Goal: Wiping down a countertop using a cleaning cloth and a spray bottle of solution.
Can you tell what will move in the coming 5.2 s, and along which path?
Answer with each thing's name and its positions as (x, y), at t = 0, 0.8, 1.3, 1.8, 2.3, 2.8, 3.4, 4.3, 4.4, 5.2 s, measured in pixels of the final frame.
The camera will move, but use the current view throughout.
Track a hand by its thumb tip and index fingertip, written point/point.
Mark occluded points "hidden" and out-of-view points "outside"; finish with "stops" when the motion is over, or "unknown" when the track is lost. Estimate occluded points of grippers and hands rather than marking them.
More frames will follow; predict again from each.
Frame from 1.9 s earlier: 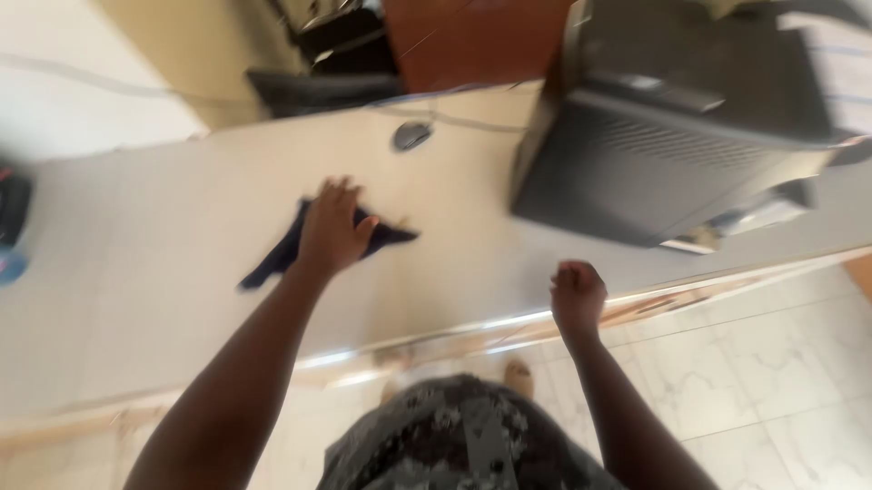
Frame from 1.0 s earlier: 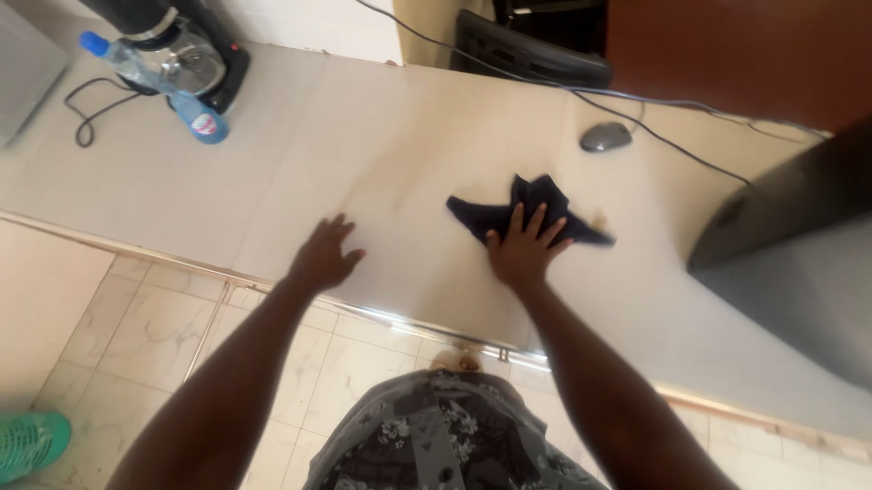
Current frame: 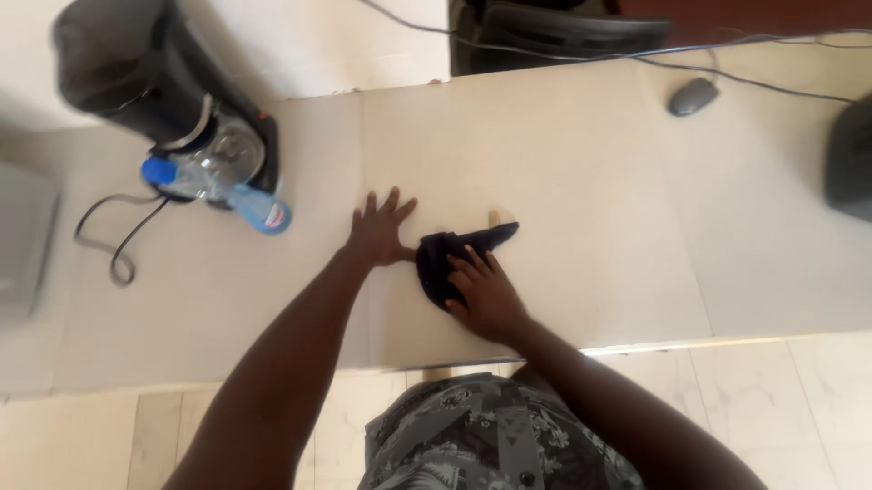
dark navy cleaning cloth: (452, 259) (436, 226) (456, 170) (535, 111) (579, 215) (644, 243) (560, 277) (659, 282) (700, 303) (670, 261)
left hand: (422, 260)/(411, 200) (406, 230)/(427, 168) (411, 222)/(422, 143) (405, 220)/(418, 142) (402, 217)/(417, 139) (403, 215)/(410, 155) (478, 280)/(473, 222) (472, 283)/(471, 225) (473, 283)/(470, 226) (469, 285)/(463, 230)
right hand: (450, 306)/(454, 278) (443, 266)/(430, 235) (441, 210)/(454, 182) (511, 139)/(525, 111) (539, 242)/(569, 218) (605, 264)/(633, 239) (544, 313)/(557, 279) (627, 305)/(650, 280) (661, 315)/(690, 294) (643, 284)/(663, 262)

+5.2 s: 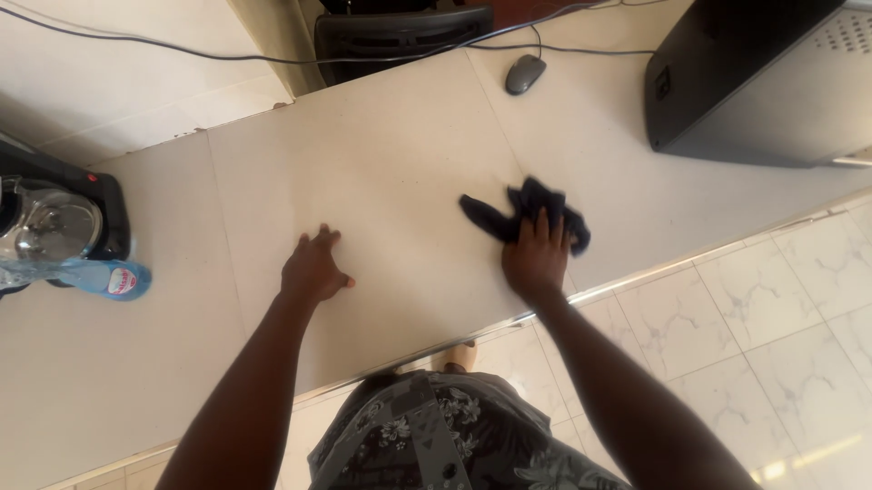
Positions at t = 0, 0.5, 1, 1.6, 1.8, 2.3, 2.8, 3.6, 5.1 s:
dark navy cleaning cloth: (531, 216) (504, 190) (466, 251) (521, 178) (482, 187) (462, 104) (462, 98) (611, 216) (454, 193)
left hand: (349, 287)/(332, 233) (349, 291)/(330, 237) (348, 263)/(322, 215) (333, 247)/(305, 176) (333, 248)/(305, 174) (337, 249)/(312, 172) (333, 244)/(310, 168) (330, 244)/(306, 168) (341, 248)/(312, 172)
right hand: (513, 244)/(527, 219) (487, 221)/(497, 189) (465, 296)/(463, 270) (497, 204)/(525, 163) (460, 218)/(478, 177) (437, 131)/(457, 95) (442, 123)/(466, 94) (572, 231)/(620, 209) (429, 220)/(447, 184)

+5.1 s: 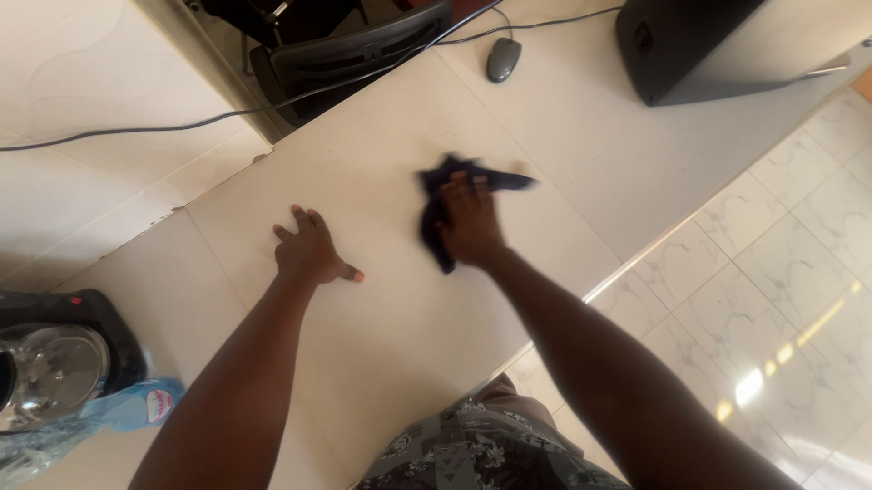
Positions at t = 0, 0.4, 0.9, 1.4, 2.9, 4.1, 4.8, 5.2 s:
dark navy cleaning cloth: (458, 193) (378, 235) (520, 146) (468, 238) (409, 344) (421, 327) (374, 321) (418, 281)
left hand: (360, 280)/(307, 208) (359, 283)/(306, 207) (361, 282)/(309, 204) (363, 282)/(309, 206) (406, 349)/(400, 294) (395, 308)/(381, 285) (337, 336)/(294, 281) (334, 337)/(293, 285)
right hand: (439, 226)/(447, 186) (380, 264)/(359, 227) (496, 173)/(522, 138) (441, 279)/(465, 239) (412, 343)/(423, 350) (429, 308)/(425, 298) (376, 363)/(374, 310) (427, 309)/(421, 275)

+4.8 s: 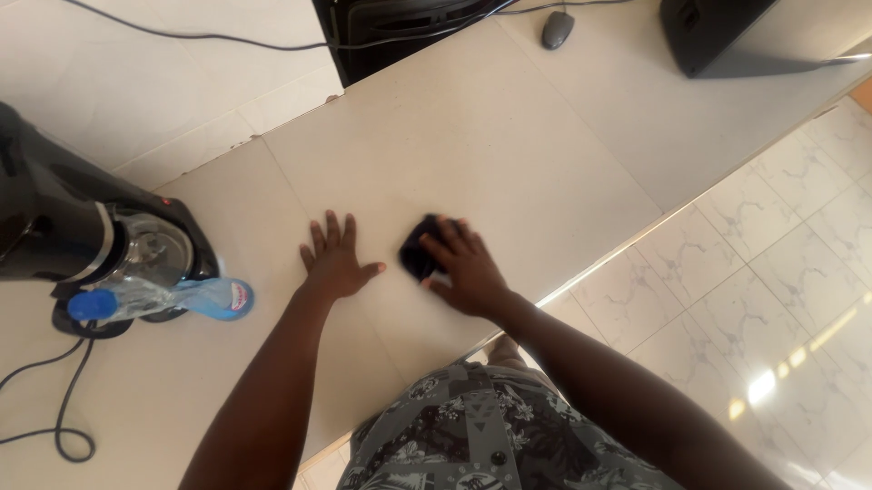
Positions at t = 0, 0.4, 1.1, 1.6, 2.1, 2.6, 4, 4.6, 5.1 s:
dark navy cleaning cloth: (426, 246) (465, 218) (472, 229) (436, 296) (543, 258) (521, 239) (494, 252) (499, 256) (508, 257)
clear plastic bottle with blue cap: (166, 299) (166, 299) (166, 299) (166, 299) (166, 299) (166, 299) (177, 258) (212, 267) (303, 249)
left hand: (384, 268)/(347, 216) (382, 268)/(346, 219) (379, 268)/(343, 219) (377, 265)/(340, 218) (377, 267)/(343, 224) (374, 297)/(351, 251) (252, 274)/(182, 274) (273, 281)/(218, 270) (312, 279)/(287, 253)
right hand: (426, 284)/(426, 237) (471, 245)/(468, 212) (475, 255)/(474, 220) (430, 330)/(419, 296) (537, 279)/(541, 248) (517, 251)/(513, 231) (489, 273)/(492, 238) (492, 276)/(495, 241) (499, 274)/(505, 240)

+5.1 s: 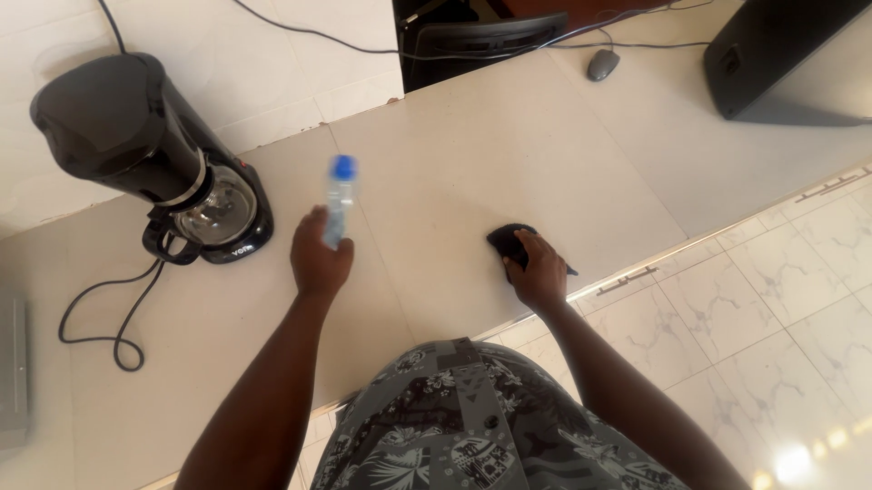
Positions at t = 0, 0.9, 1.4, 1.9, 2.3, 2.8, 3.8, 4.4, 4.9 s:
dark navy cleaning cloth: (518, 246) (531, 258) (528, 262) (525, 264) (541, 231) (465, 265) (468, 284) (472, 287) (542, 259)
clear plastic bottle with blue cap: (337, 208) (457, 209) (469, 190) (448, 203) (395, 200) (322, 204) (313, 205) stops
left hand: (340, 237)/(323, 212) (437, 201)/(436, 210) (455, 186)/(452, 197) (423, 202)/(426, 207) (386, 220)/(376, 216) (344, 228)/(330, 215) (429, 276)/(414, 223) stops
right hand: (508, 261)/(518, 230) (553, 239)/(535, 242) (550, 242)/(534, 244) (547, 241)/(530, 243) (549, 218)/(544, 213) (464, 289)/(456, 268) (473, 302)/(468, 282) (466, 307)/(460, 287) (530, 273)/(540, 251)

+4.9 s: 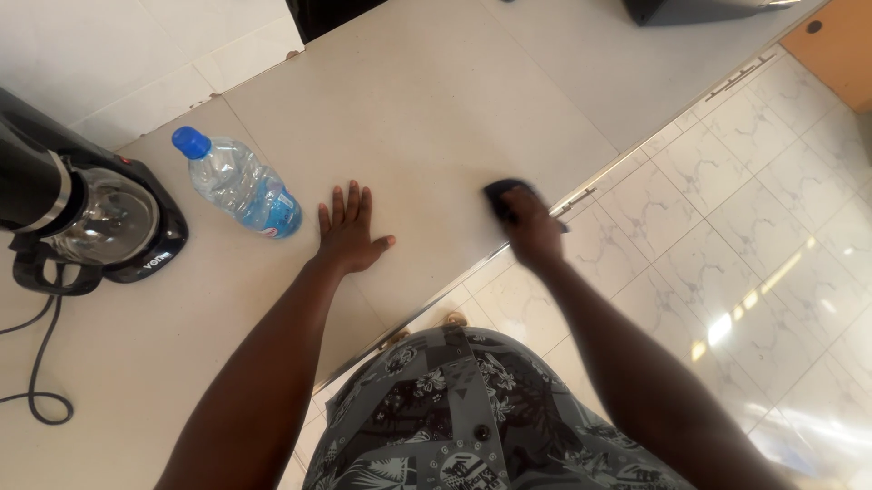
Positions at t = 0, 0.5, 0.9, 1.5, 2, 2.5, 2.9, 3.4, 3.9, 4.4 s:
dark navy cleaning cloth: (512, 201) (484, 209) (418, 239) (461, 216) (520, 207) (575, 182) (543, 150) (511, 172) (547, 171) (598, 134)
left hand: (392, 239)/(365, 187) (393, 237)/(364, 188) (396, 233)/(366, 184) (409, 237)/(381, 183) (412, 242)/(384, 179) (415, 239)/(385, 180) (408, 169)/(386, 140) (408, 187)/(387, 145) stops
right hand: (503, 217)/(508, 194) (483, 233)/(483, 200) (419, 262)/(413, 229) (461, 238)/(459, 203) (517, 222)/(525, 200) (573, 203)/(576, 175) (551, 171)/(542, 146) (521, 185)/(506, 166) (552, 193)/(547, 164) (592, 156)/(597, 127)

